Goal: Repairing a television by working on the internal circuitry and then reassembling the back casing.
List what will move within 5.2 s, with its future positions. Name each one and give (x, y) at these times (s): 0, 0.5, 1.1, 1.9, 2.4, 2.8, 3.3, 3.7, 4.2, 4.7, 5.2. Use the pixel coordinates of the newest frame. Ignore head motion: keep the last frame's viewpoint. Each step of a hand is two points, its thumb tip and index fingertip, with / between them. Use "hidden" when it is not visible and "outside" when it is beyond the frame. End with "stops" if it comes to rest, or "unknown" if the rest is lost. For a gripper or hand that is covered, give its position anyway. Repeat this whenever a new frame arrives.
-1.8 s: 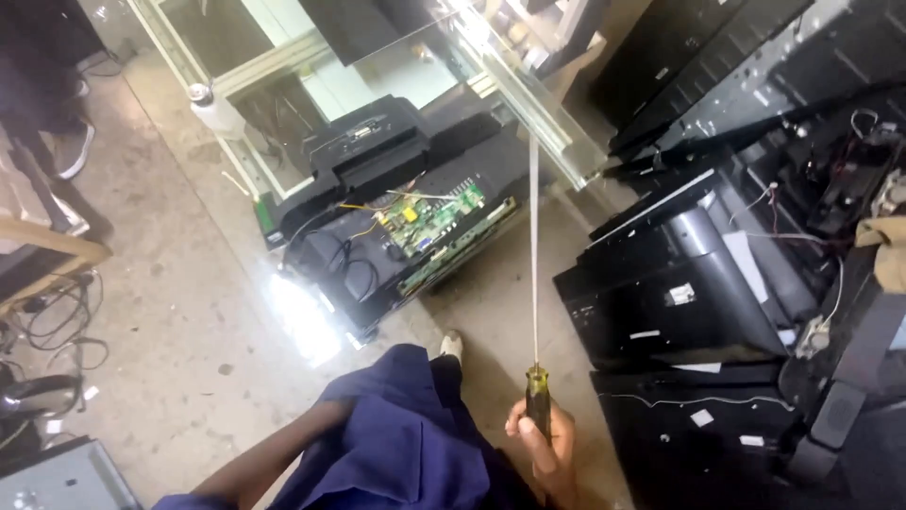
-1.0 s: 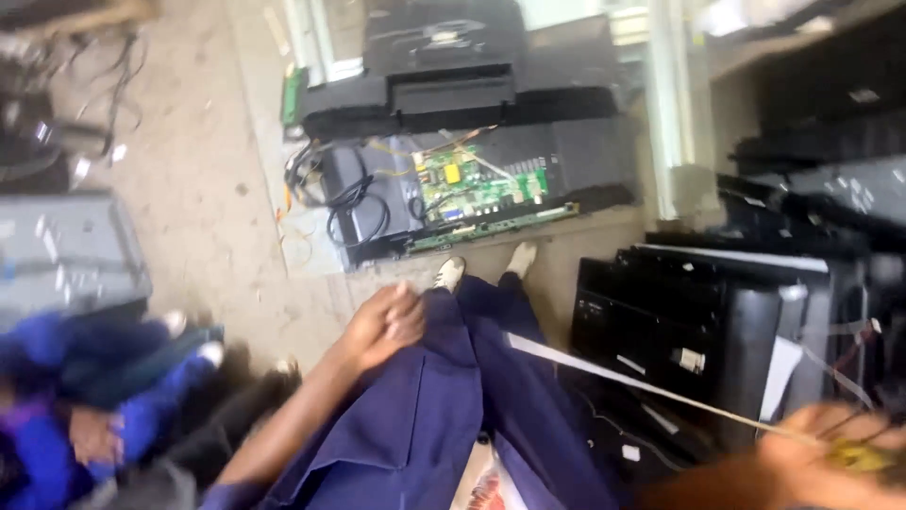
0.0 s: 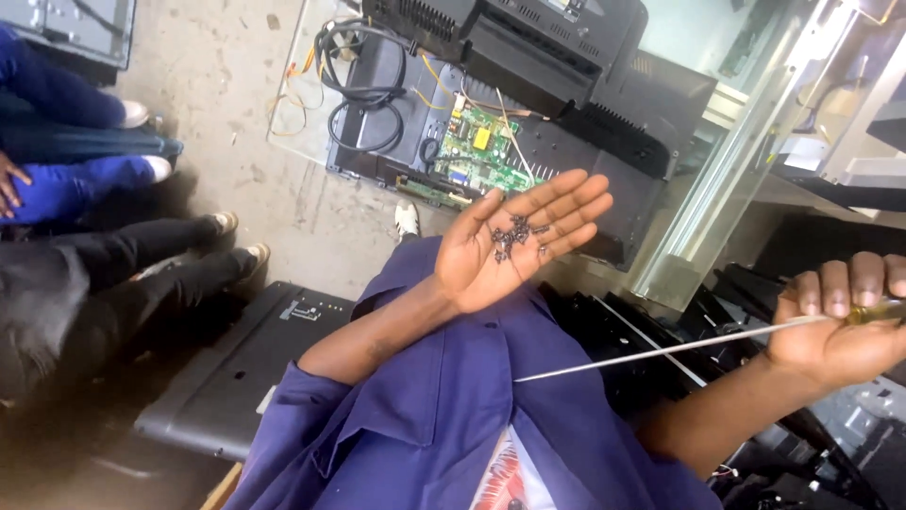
long screwdriver with yellow-black handle: (750, 333) (712, 275) (693, 381) (690, 389) (678, 388) (678, 388) (708, 375) (722, 369) (722, 356) (724, 344) (718, 343)
handful of small black screws: (514, 235) (492, 231) (467, 235) (457, 238) (456, 242) (453, 241) hidden hidden hidden hidden hidden
single small black screw: hidden hidden hidden (445, 263) (442, 266) (441, 265) (470, 254) (482, 244) stops
left hand: (503, 189)/(581, 178) (469, 182)/(563, 174) (425, 177)/(534, 169) (405, 182)/(522, 172) (405, 187)/(520, 171) (407, 187)/(517, 173) (478, 234)/(500, 254) (481, 243)/(506, 236) (463, 245)/(472, 246) (405, 273)/(385, 300) (378, 273)/(374, 287)
right hand: outside/(891, 292) (698, 290)/(690, 276) (678, 384)/(717, 378) (671, 391)/(711, 387) (658, 387)/(696, 383) (661, 384)/(697, 382) (697, 371)/(736, 375) (714, 365)/(754, 366) (699, 351)/(744, 348) (701, 335)/(739, 335) (704, 340)/(739, 335)

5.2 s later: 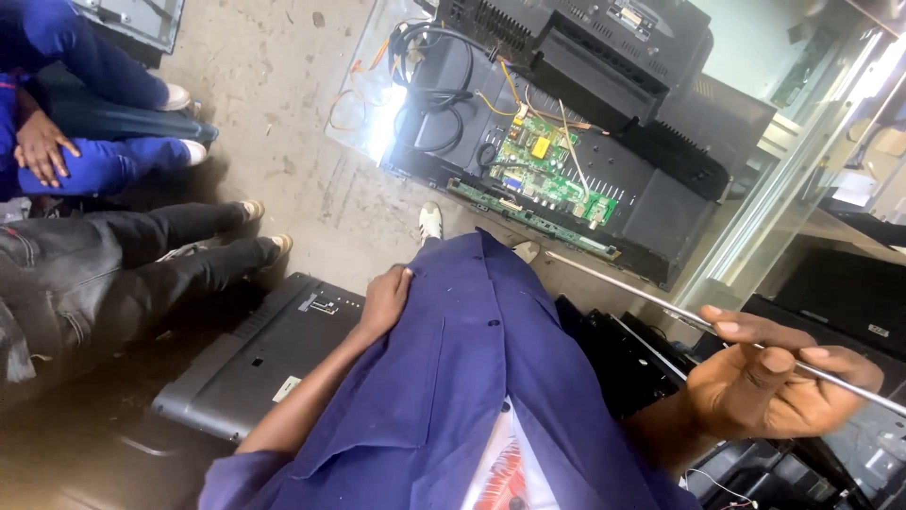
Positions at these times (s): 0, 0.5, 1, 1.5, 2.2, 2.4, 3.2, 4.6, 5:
long screwdriver with yellow-black handle: (793, 363) (797, 369) (781, 326) (766, 307) (751, 293) (741, 292) (704, 327) (647, 261) (616, 234)
single small black screw: (544, 252) (551, 257) (502, 264) (513, 260) (511, 250) (513, 241) (521, 181) (492, 162) (480, 143)
left hand: (410, 272)/(404, 286) (414, 278)/(406, 284) (481, 268)/(489, 259) (512, 269)/(514, 260) (510, 251)/(512, 245) (513, 245)/(515, 232) (480, 124)/(493, 115) (513, 150)/(503, 147) (513, 152)/(501, 150)
right hand: (780, 359)/(813, 357) (780, 362)/(817, 359) (706, 308)/(730, 308) (691, 287)/(704, 287) (681, 278)/(682, 275) (677, 275)/(677, 273) (659, 289)/(671, 290) (578, 215)/(584, 214) (551, 189)/(552, 189)

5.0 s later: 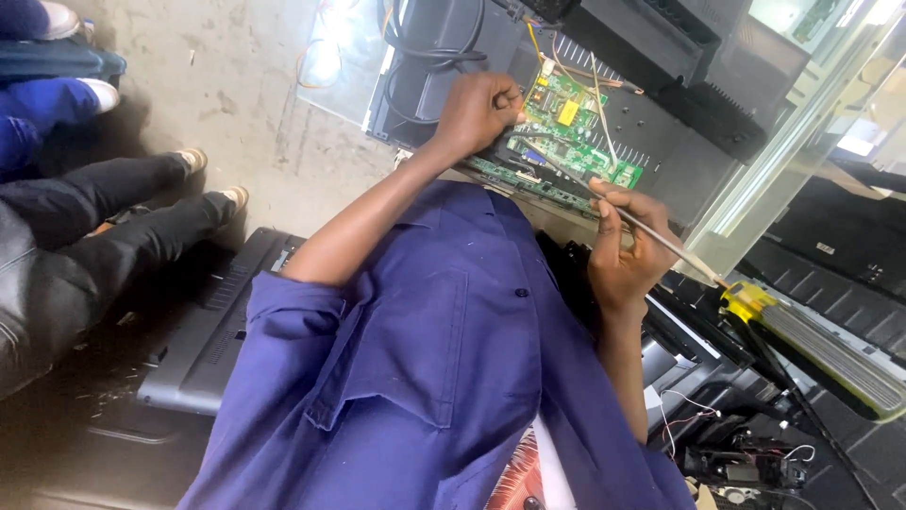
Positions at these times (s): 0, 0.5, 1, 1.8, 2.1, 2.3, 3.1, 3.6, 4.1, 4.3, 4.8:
long screwdriver with yellow-black handle: (687, 256) (670, 242) (634, 209) (632, 191) (625, 218) (635, 189) (627, 219) (613, 236) (613, 232) (607, 234) (606, 216)
single small black screw: (520, 136) (504, 133) (501, 134) (501, 137) hidden hidden hidden hidden hidden hidden hidden
right hand: (608, 197)/(608, 197) (593, 189)/(592, 185) (555, 166)/(559, 164) (542, 160)/(556, 162) (542, 143)/(576, 194) (541, 154)/(555, 162) (665, 227)/(763, 219) (694, 347)/(674, 258) (721, 330)/(669, 270) (728, 365)/(649, 275) (687, 332)/(641, 253)

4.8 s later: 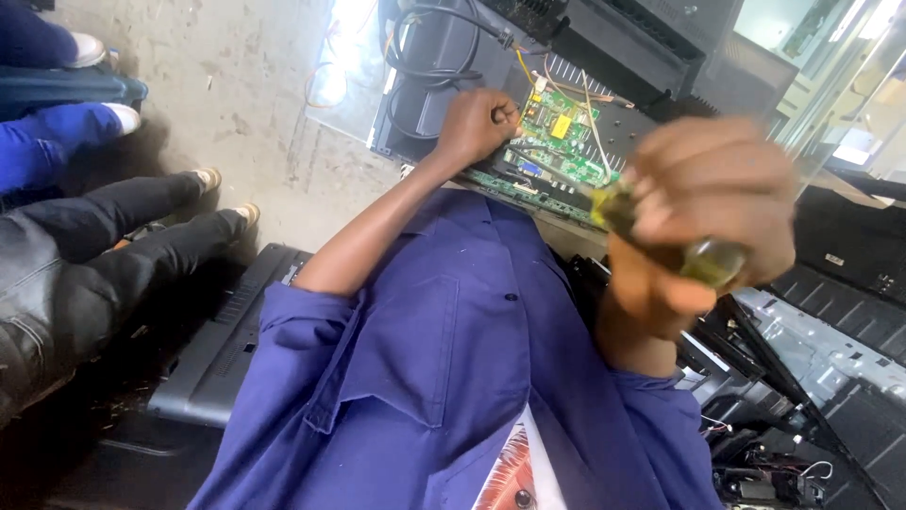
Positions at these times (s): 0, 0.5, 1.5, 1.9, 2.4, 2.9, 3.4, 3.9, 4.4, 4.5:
long screwdriver with yellow-black handle: (600, 203) (614, 209) (799, 365) (745, 321) (727, 216) (725, 179) (762, 201) (771, 178) stops
coiled black power cord: (430, 67) (430, 67) (430, 67) (430, 67) (430, 67) (430, 67) (430, 67) (422, 55) (365, 36) (354, 20)
orange and yellow wires: hidden hidden hidden (376, 33) (376, 33) (376, 33) (376, 33) (376, 33) outside outside
left hand: (523, 128)/(517, 129) (524, 130)/(516, 128) (511, 131)/(509, 128) (505, 131)/(507, 123) (492, 144)/(494, 124) (480, 153)/(477, 129) (466, 139)/(456, 133) (403, 97)/(349, 66) (314, 47)/(296, 4) (300, 36)/(281, 1)
right hand: (679, 308)/(636, 241) (741, 314)/(657, 251) outside (760, 414)/(752, 393) (705, 278)/(723, 288) (698, 248)/(728, 253) (775, 255)/(791, 253) (742, 216)/(764, 202) (702, 206)/(729, 189) (701, 190)/(731, 173)

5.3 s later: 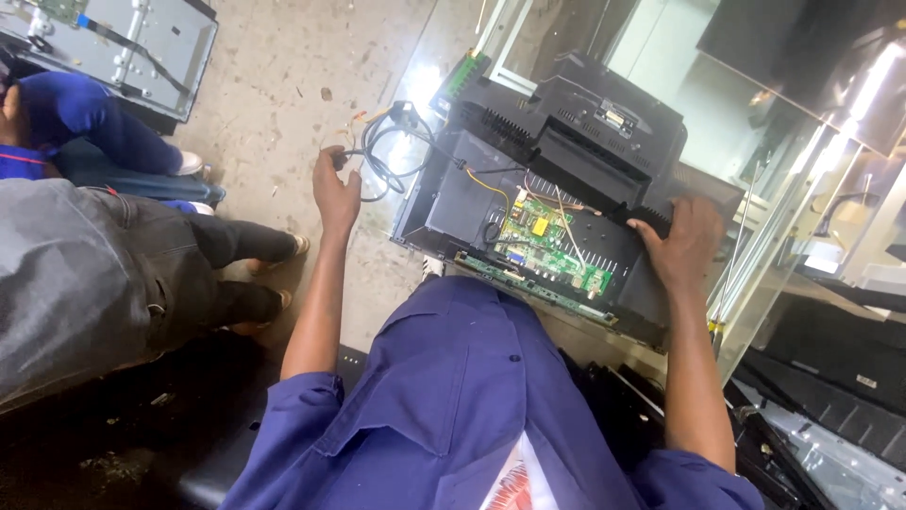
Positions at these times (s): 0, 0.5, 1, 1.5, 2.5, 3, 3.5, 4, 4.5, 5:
coiled black power cord: (385, 150) (385, 157) (407, 151) (379, 160) stops
black plastic TV back cover: (595, 144) (602, 147) (594, 173) (597, 169) (612, 153) (615, 148) (610, 164) (616, 146) stops
orange and yellow wires: (362, 118) (362, 118) (389, 130) (395, 68) (507, 162) (497, 171) (510, 185) (521, 197) (493, 174) (481, 193)
left hand: (354, 174)/(340, 149) (346, 176)/(344, 162) (402, 149)/(384, 115) (396, 41)/(397, 51) (525, 176)/(515, 173) (479, 146)/(484, 134) (488, 195)/(498, 186) (521, 201)/(497, 204) (500, 164)/(502, 160) (467, 194)/(486, 191)
right hand: (631, 221)/(673, 203) (633, 241)/(674, 231) (628, 267)/(666, 257) (631, 268)/(669, 258) (634, 261)/(674, 253) (634, 255)/(674, 246) (637, 275)/(682, 262) (660, 249)/(698, 224) (651, 239)/(690, 221) (645, 234)/(684, 219)

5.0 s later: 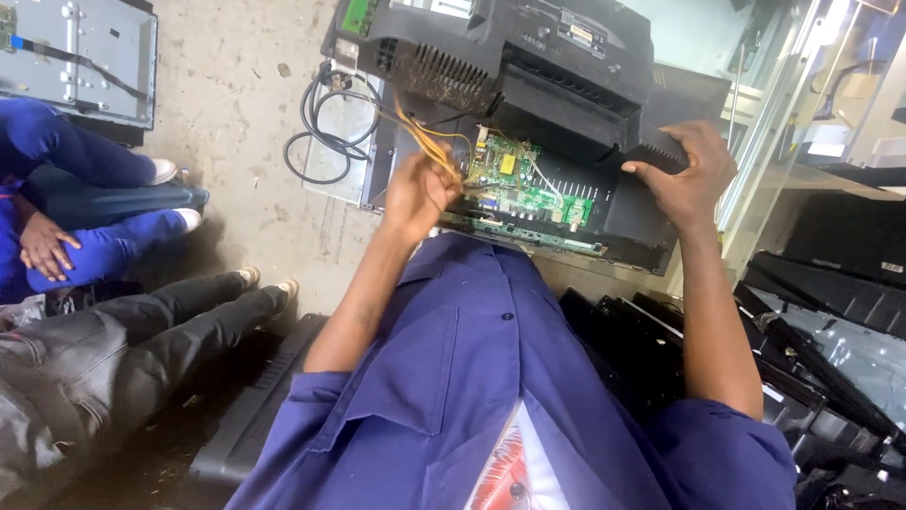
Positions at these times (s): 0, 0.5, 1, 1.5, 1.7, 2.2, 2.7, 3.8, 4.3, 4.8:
black plastic TV back cover: (563, 60) (553, 74) (547, 81) (537, 77) stops
orange and yellow wires: (429, 144) (441, 149) (447, 154) (450, 153) (450, 156) (453, 151) (469, 165) stops
left hand: (424, 149)/(444, 142) (462, 185)/(459, 166) (476, 184)/(468, 181) (475, 189)/(471, 177) (472, 193)/(467, 180) (469, 196)/(472, 175) (475, 194)/(480, 182) (472, 198)/(475, 192) stops
right hand: (618, 155)/(659, 130) (606, 161)/(646, 135) (607, 152)/(643, 122) (476, 205)/(489, 175) (476, 201)/(481, 186) (474, 187)/(473, 184) (499, 197)/(495, 193) stops

